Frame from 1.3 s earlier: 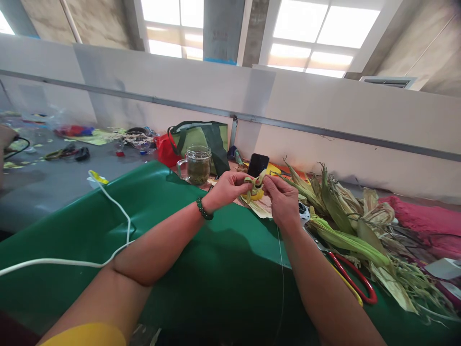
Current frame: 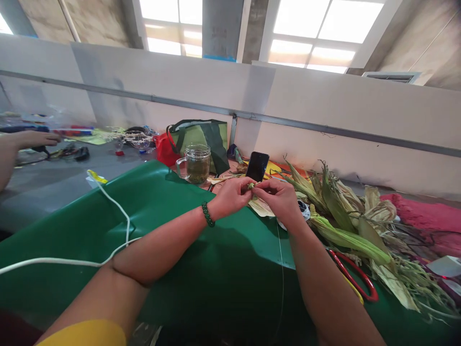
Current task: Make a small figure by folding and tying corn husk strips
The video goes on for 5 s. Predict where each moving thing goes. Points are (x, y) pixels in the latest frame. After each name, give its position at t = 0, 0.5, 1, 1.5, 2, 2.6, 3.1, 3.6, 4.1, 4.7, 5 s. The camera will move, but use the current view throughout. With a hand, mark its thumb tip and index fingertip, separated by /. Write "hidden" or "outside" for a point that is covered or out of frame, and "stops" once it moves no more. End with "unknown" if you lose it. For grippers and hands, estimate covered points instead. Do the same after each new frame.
small folded pale green corn husk piece: (251, 186) (255, 191) (256, 194) (257, 194) (257, 197) (255, 193) (258, 200) (252, 187) (250, 182) (248, 176) (246, 174)
left hand: (251, 192)/(258, 189) (249, 196)/(262, 172) (251, 199)/(263, 168) (253, 202)/(254, 208) (264, 208)/(259, 210) (264, 207)/(262, 206) (266, 217)/(262, 215) (260, 192)/(257, 195) (260, 191)/(254, 194) (256, 179)/(252, 179) (253, 172)/(248, 173)
right hand: (251, 188)/(253, 190) (255, 190)/(251, 187) (259, 194)/(255, 192) (258, 191)/(259, 190) (258, 186)/(256, 185) (258, 184)/(259, 188) (261, 179)/(264, 186) (255, 190)/(263, 192) (266, 183)/(269, 189) (242, 188)/(245, 202) (232, 198)/(239, 212)

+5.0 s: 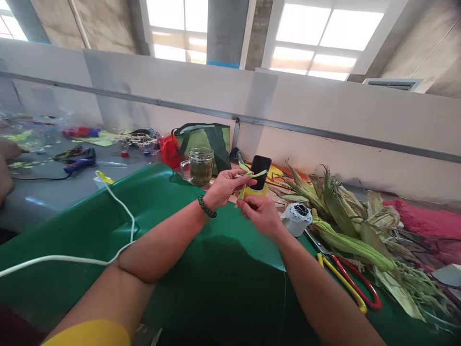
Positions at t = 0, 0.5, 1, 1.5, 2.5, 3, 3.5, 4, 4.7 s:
small folded pale green corn husk piece: (249, 177) (255, 186) (259, 186) (258, 185) (259, 186) (254, 185) (252, 186) (250, 181) (248, 179)
left hand: (257, 176)/(252, 176) (265, 191)/(257, 190) (264, 197)/(263, 196) (263, 188)/(258, 189) (262, 189)/(259, 189) (263, 186)/(263, 190) (261, 183)/(258, 188) (260, 183)/(257, 181) (257, 180)/(252, 180)
right hand: (235, 201)/(242, 214) (259, 184)/(262, 188) (257, 186)/(259, 186) (255, 191)/(256, 186) (256, 191)/(259, 190) (257, 189)/(260, 192) (257, 187)/(262, 194) (246, 194)/(250, 205) (243, 198)/(251, 212)

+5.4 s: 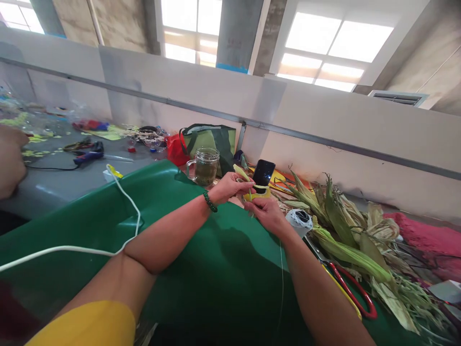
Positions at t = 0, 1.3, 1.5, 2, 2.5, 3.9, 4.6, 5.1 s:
small folded pale green corn husk piece: (251, 184) (260, 193) (259, 192) (257, 189) (255, 186) (258, 186) (255, 186) (254, 189)
left hand: (260, 183)/(254, 184) (267, 201)/(261, 201) (267, 198)/(261, 199) (264, 192)/(259, 196) (264, 190)/(256, 191) (264, 186)/(263, 190) (255, 182)/(256, 189) (257, 198)/(251, 207)
right hand: (244, 201)/(254, 216) (269, 184)/(270, 189) (271, 184)/(274, 187) (284, 177)/(283, 186) (253, 199)/(254, 205) (258, 192)/(259, 194) unknown

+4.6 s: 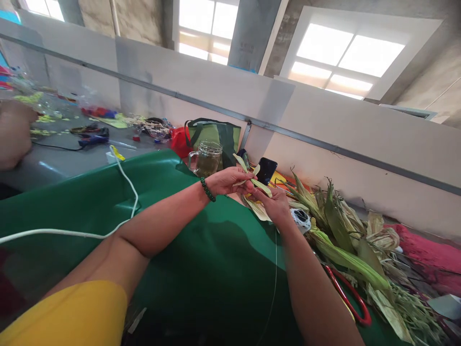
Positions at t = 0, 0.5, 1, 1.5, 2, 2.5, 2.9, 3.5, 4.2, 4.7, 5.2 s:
small folded pale green corn husk piece: (254, 180) (253, 183) (259, 178) (261, 180) (261, 179) (260, 179) (259, 177) (262, 180) (263, 186) (262, 184) (258, 173)
left hand: (255, 176)/(255, 183) (256, 193)/(249, 201) (253, 175)/(259, 176) (259, 190)/(268, 179) (262, 185)/(266, 179) (265, 188)/(265, 185) (261, 184)/(261, 179) (256, 185)/(265, 180) (269, 185)/(271, 182) (267, 184)/(268, 177) (261, 175)/(261, 170)

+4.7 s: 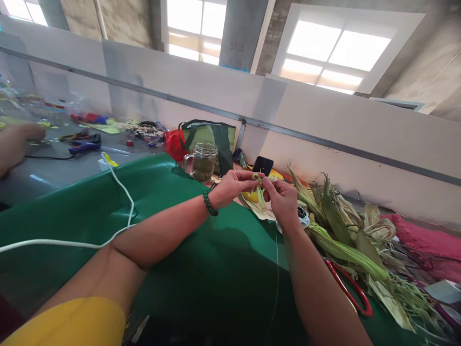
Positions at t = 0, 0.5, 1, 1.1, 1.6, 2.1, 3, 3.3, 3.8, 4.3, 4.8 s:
small folded pale green corn husk piece: (259, 184) (255, 173) (257, 176) (257, 175) (258, 182) (260, 179) (258, 180) (259, 183) (260, 187) (259, 185) (260, 182)
left hand: (265, 183)/(265, 177) (258, 175)/(258, 170) (260, 180)/(261, 173) (260, 178)/(261, 171) (264, 188)/(264, 185) (264, 186)/(263, 181) (264, 189)/(261, 187) (266, 192)/(263, 189) (263, 193)/(254, 188) (258, 191)/(254, 188) (259, 189)/(255, 184)
right hand: (263, 176)/(262, 190) (262, 188)/(253, 185) (259, 183)/(258, 181) (262, 181)/(261, 181) (260, 178)/(260, 189) (269, 174)/(265, 182) (262, 182)/(256, 182) (259, 184)/(260, 185) (261, 189)/(261, 192) (259, 187)/(260, 187) (262, 185)/(260, 183)

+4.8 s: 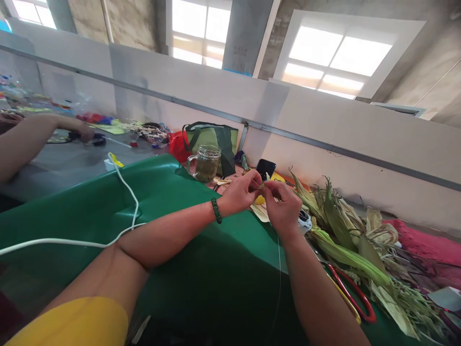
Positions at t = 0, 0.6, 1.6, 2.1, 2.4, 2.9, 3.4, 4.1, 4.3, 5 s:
small folded pale green corn husk piece: (263, 185) (260, 191) (265, 192) (266, 193) (266, 184) (261, 185) (267, 183) stops
left hand: (262, 192)/(259, 186) (254, 191)/(274, 170) (273, 208)/(262, 207) (271, 202)/(268, 199) (271, 192)/(267, 189) (274, 198)/(264, 191) (271, 183)/(269, 189) (272, 186)/(270, 187) (271, 184)/(269, 186) (271, 188)/(268, 190)
right hand: (265, 187)/(263, 186) (259, 191)/(257, 190) (268, 183)/(265, 185) (278, 178)/(278, 180) (277, 179)/(278, 185) (262, 185)/(265, 188) (265, 183)/(269, 185) (269, 181)/(269, 183) (271, 181)/(270, 182) (263, 190)/(262, 186)

